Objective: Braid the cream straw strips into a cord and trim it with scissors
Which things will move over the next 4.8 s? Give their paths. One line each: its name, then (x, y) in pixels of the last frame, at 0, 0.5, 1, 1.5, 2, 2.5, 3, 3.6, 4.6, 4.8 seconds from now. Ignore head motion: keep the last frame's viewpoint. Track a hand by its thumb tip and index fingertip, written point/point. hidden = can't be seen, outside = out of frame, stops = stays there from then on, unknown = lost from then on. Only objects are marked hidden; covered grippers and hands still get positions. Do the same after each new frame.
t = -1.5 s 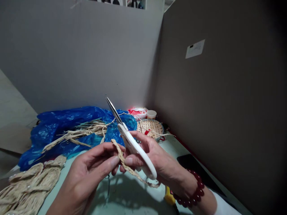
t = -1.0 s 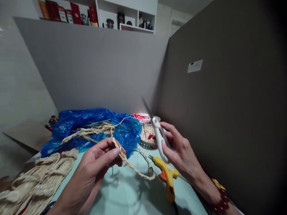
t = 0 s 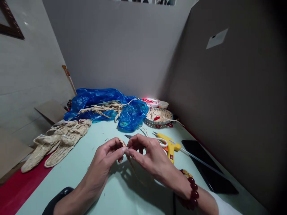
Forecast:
braided cream straw cord: (129, 158) (129, 161) (133, 159) (130, 158) (124, 156) (124, 157) (123, 157) (122, 157) (124, 156) (124, 157)
pink binder clip: hidden hidden hidden (115, 141) (107, 143) (109, 144) (109, 142) (112, 140) (118, 142) (118, 142)
left hand: (129, 146)/(125, 152) (129, 149)/(125, 155) (131, 149)/(129, 151) (128, 152)/(127, 147) (124, 155)/(120, 151) (126, 157)/(122, 151) (126, 157)/(123, 151) (125, 155)/(121, 153) (127, 153)/(123, 148) (126, 152)/(123, 148)
right hand: (127, 151)/(128, 153) (130, 155)/(129, 154) (133, 150)/(134, 151) (127, 151)/(132, 151) (122, 159)/(124, 158) (125, 159)/(123, 160) (126, 158)/(129, 152) (123, 158)/(126, 153) (126, 159)/(127, 159) (126, 160)/(127, 160)

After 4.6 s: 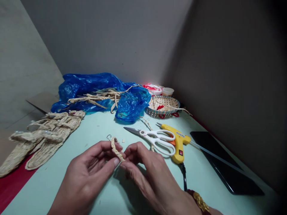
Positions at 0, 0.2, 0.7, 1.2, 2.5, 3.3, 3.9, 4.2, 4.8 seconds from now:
braided cream straw cord: (122, 158) (122, 160) (121, 157) (123, 159) (121, 165) (122, 159) (122, 159) (120, 160) (118, 161)
pink binder clip: (113, 140) (113, 140) (115, 136) (108, 136) (113, 142) hidden hidden (112, 142) (111, 142)
left hand: (126, 156)/(120, 148) (125, 153)/(120, 147) (119, 147)/(117, 142) (115, 143)/(117, 145) (123, 157)/(119, 162) (121, 158)/(119, 157) (123, 157)/(120, 153) (125, 160)/(120, 157) (123, 156)/(119, 154)
right hand: (125, 162)/(125, 162) (125, 163)/(126, 162) (125, 165)/(125, 165) (123, 164)/(128, 173) (127, 160)/(127, 169) (129, 163)/(126, 167) (127, 163)/(126, 166) (127, 166)/(125, 169) (128, 171)/(119, 169)

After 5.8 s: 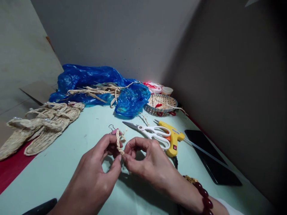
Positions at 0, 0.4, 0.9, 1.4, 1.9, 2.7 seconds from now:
braided cream straw cord: (122, 153) (124, 149) (123, 153) (123, 151) (122, 150) (129, 142)
pink binder clip: (115, 132) (116, 131) (121, 133) (120, 133) (119, 134) hidden
left hand: (122, 155)/(120, 149) (127, 151)/(121, 146) (124, 151)/(120, 146) (125, 151)/(119, 143) (121, 148)/(115, 145) (123, 135)/(124, 138)
right hand: (124, 158)/(125, 160) (128, 157)/(127, 157) (124, 158)/(126, 155) (125, 155)/(129, 148) (124, 153)/(125, 145) (129, 151)/(129, 141)

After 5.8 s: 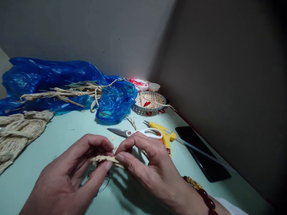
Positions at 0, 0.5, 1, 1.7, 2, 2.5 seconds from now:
right hand: (118, 156)/(119, 160) (120, 155)/(122, 157) (124, 168)/(113, 168) (117, 162)/(118, 156) (120, 161)/(118, 164) (121, 166)/(114, 163)

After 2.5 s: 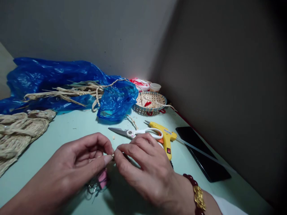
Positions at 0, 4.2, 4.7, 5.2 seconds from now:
braided cream straw cord: (113, 157) (115, 164) (108, 168) (111, 147)
pink binder clip: (102, 179) hidden hidden (98, 172)
right hand: (123, 164)/(116, 162) (121, 168)/(118, 164) (122, 169)/(112, 167) (112, 181)/(110, 179)

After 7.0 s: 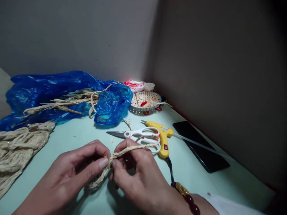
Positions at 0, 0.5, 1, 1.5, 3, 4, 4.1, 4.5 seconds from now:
braided cream straw cord: (113, 157) (110, 157) (111, 155) (111, 153) (109, 155) (110, 149) stops
pink binder clip: hidden hidden hidden hidden (92, 184) (98, 188) stops
left hand: (107, 157)/(108, 166) (112, 156)/(115, 170) (110, 162)/(112, 168) (111, 160)/(110, 159) (115, 153)/(114, 152) (111, 146)/(111, 138) (109, 148)/(109, 137) (112, 155)/(112, 150)
right hand: (113, 165)/(113, 163) (110, 157)/(111, 159) (110, 152)/(115, 158) (112, 155)/(116, 156) (118, 166)/(116, 162) (118, 157)/(117, 151) (119, 156)/(119, 150) (121, 158)/(119, 157)

